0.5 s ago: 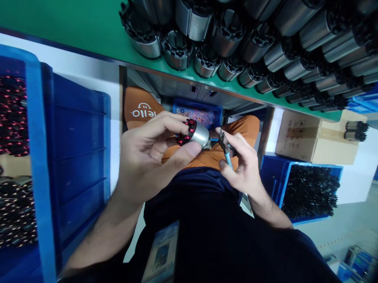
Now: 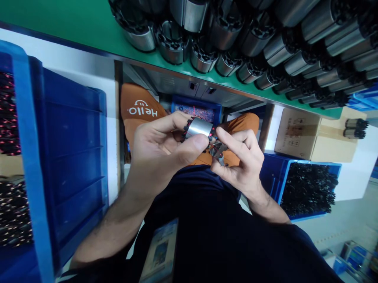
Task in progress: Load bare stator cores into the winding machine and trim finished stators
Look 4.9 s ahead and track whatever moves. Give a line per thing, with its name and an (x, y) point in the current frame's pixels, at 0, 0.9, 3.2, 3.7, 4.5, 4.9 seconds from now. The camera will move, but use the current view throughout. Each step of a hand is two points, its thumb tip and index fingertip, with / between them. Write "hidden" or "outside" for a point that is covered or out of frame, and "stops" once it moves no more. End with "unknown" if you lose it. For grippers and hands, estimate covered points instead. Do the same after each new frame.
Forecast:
blue-handled wire cutters: (219, 150) (208, 130) (235, 142) (222, 149) (230, 140) (221, 148)
stator with red windings: (200, 131) (81, 150) hidden hidden hidden hidden
stator with copper windings: hidden hidden hidden (189, 140) (196, 125) (202, 125)
left hand: (208, 137)/(204, 136) (92, 158)/(89, 149) unknown
right hand: (216, 155)/(215, 129) (206, 148)/(218, 114) (232, 158)/(229, 133) (222, 165)/(213, 135) (226, 154)/(219, 126) (219, 156)/(218, 129)

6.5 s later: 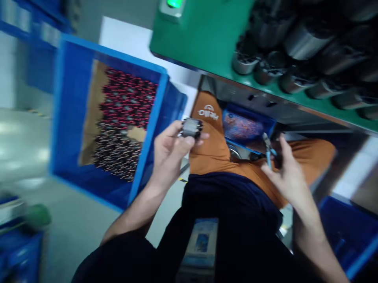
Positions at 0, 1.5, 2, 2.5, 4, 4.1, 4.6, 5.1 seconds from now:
blue-handled wire cutters: (269, 148) (261, 157) (272, 161) (284, 166) (286, 168) (282, 167) (285, 170) (287, 169)
stator with red windings: hidden hidden hidden hidden (267, 150) (273, 146) (284, 152) (280, 148)
right hand: (259, 164)/(279, 134) (257, 175)/(262, 144) unknown

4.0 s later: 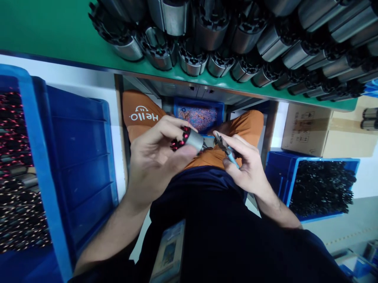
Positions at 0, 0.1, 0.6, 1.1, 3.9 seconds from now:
stator with red windings: (188, 141) (196, 135) (207, 137) (205, 134) hidden
left hand: (200, 150)/(191, 148) (197, 140)/(192, 141) (211, 142)/(209, 138) (212, 137)/(207, 137) unknown
right hand: (226, 161)/(215, 133) (224, 162)/(215, 132) (222, 157)/(221, 129) (220, 154)/(219, 129) (224, 157)/(218, 132)

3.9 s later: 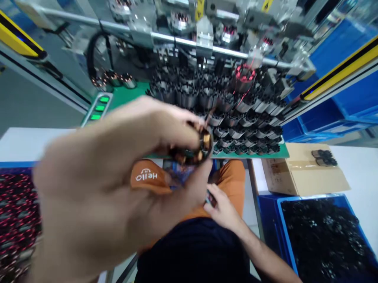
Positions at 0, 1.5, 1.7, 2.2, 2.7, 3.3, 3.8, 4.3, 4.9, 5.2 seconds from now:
blue-handled wire cutters: (209, 198) (201, 194) (199, 199) (204, 198) (199, 187) (188, 190) (189, 194) (194, 202) (226, 197) (216, 202)
stator with copper windings: (194, 144) (179, 190) (183, 189) (185, 190) (86, 209) (19, 268) hidden hidden hidden hidden
stator with red windings: (244, 79) (244, 79) (244, 79) (244, 79) (244, 79) (244, 79) (244, 79) (244, 79) (224, 162) (190, 194)
left hand: (203, 182)/(206, 171) (181, 195)/(176, 193) (183, 191)/(182, 192) (188, 192)/(184, 195) (92, 216)/(88, 212) (47, 253)/(37, 260) (30, 251)/outside unknown
right hand: (206, 205)/(199, 184) (204, 207)/(195, 183) (202, 206)/(194, 185) (203, 203)/(197, 184) (200, 204)/(203, 173) (190, 206)/(188, 180) (191, 209)/(188, 186) (198, 223)/(192, 192) (226, 208)/(217, 185) (221, 217)/(209, 189)

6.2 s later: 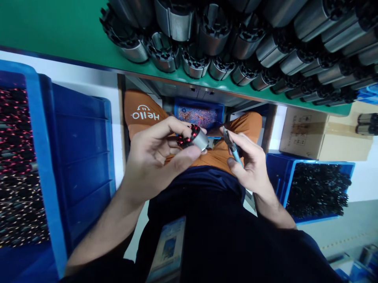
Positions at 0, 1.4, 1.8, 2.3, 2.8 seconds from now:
blue-handled wire cutters: (230, 144) (230, 148) (221, 128) (210, 134) (201, 134)
stator with red windings: (194, 138) (211, 132) (196, 120) outside (49, 170)
left hand: (204, 151)/(197, 145) (221, 133)/(213, 136) (198, 115)/(197, 122) outside (36, 171)/(23, 175)
right hand: (230, 159)/(221, 131) (225, 154)/(227, 128) (217, 146)/(219, 117) (211, 151)/(216, 123) (201, 154)/(205, 123)

